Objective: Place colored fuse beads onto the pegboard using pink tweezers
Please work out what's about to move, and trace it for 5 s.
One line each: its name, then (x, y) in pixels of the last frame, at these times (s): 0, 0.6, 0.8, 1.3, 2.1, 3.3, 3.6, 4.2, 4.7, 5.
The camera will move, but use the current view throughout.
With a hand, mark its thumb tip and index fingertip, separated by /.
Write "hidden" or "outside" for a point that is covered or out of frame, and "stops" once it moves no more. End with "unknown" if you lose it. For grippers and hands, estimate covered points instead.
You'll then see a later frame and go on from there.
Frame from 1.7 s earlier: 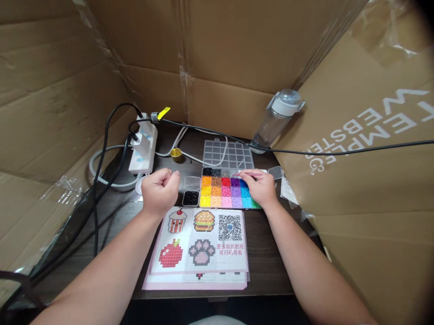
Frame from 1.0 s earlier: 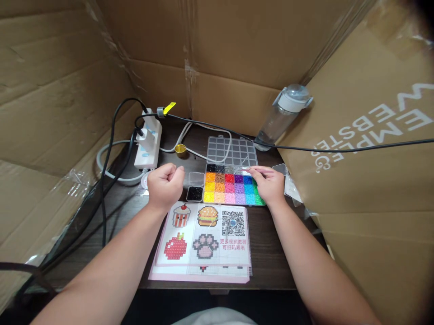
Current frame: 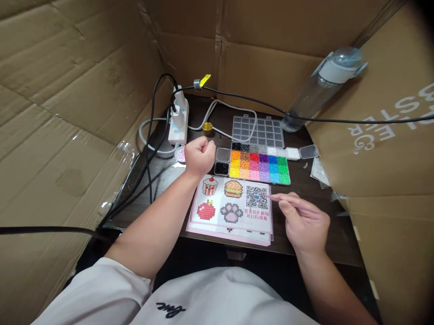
pink tweezers: (296, 205) (283, 216) (284, 215) (285, 214) (279, 213) (278, 215) (283, 214) (344, 160) (321, 154) (314, 151)
right hand: (280, 201)/(277, 197) (269, 215)/(266, 211) (270, 214)/(266, 211) (272, 212)/(267, 209) (269, 212)/(264, 209) (266, 215)/(261, 212) (269, 213)/(265, 209) (329, 154)/(324, 152) (313, 147)/(304, 153) (303, 145)/(298, 147)

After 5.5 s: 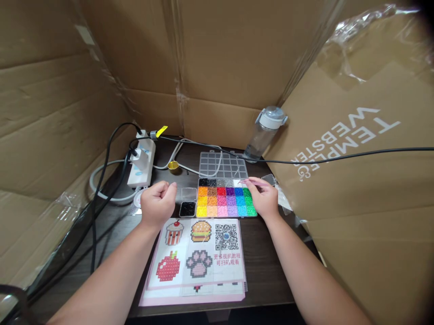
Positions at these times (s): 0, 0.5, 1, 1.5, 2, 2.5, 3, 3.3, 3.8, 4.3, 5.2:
pink tweezers: (254, 182) (248, 184) (246, 184) (246, 185) (250, 184) (263, 237) (248, 261) (246, 262) (249, 261) (253, 254) (258, 251)
right hand: (247, 181)/(246, 180) (240, 184)/(238, 183) (239, 184)/(237, 183) (239, 184)/(237, 184) (243, 183)/(241, 183) (249, 237)/(247, 232) (234, 262)/(230, 259) (234, 261)/(229, 258) (235, 260)/(232, 257) (242, 255)/(243, 244) (248, 248)/(245, 239)

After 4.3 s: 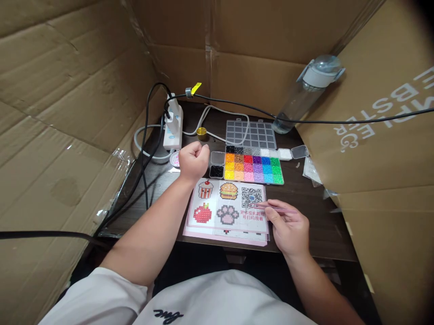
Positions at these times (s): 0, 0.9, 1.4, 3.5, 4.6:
pink tweezers: (277, 209) (282, 208) (321, 146) (273, 148) (273, 149)
right hand: (266, 210)/(267, 202) (272, 205)/(269, 199) (310, 144)/(304, 143) (266, 146)/(265, 147) (266, 147)/(265, 148)

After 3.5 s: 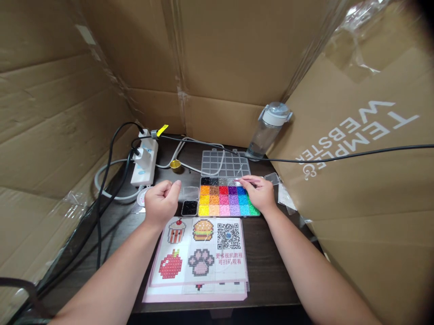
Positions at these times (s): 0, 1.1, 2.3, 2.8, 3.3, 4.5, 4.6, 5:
pink tweezers: (248, 181) (248, 183) (249, 183) (254, 181) (260, 232) (256, 261) stops
right hand: (241, 180)/(240, 180) (241, 181)/(240, 181) (240, 180)/(240, 181) (243, 179)/(243, 180) (244, 231)/(244, 228) (241, 259)/(239, 255) stops

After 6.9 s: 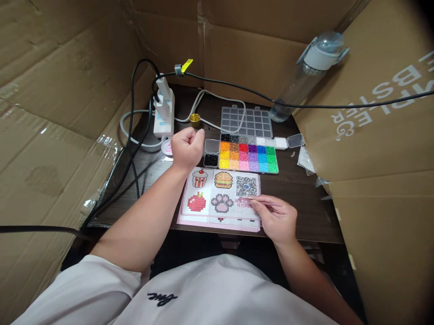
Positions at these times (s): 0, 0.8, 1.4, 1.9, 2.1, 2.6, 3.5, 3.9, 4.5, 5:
pink tweezers: (264, 202) (263, 204) (276, 197) (325, 147) (318, 151) (308, 152) (310, 152) (309, 153) (313, 153) (307, 151)
right hand: (252, 202)/(250, 200) (252, 204)/(250, 201) (264, 196)/(264, 192) (316, 141)/(315, 140) (308, 144)/(307, 145) (299, 145)/(297, 144) (299, 145)/(302, 144) (298, 146)/(300, 145) (304, 147)/(302, 147) (298, 146)/(294, 145)

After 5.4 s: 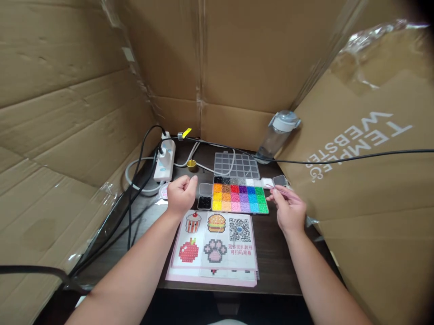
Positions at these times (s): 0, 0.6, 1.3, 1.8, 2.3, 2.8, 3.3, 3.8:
pink tweezers: (283, 191) (253, 190) (253, 191) (252, 191) (251, 191) (250, 191) (251, 192) (256, 190)
right hand: (273, 190)/(274, 187) (248, 191)/(246, 188) (248, 191)/(247, 190) (246, 190)/(245, 190) (244, 191)/(243, 192) (244, 191)/(243, 191) (245, 190)/(244, 191) (249, 191)/(248, 190)

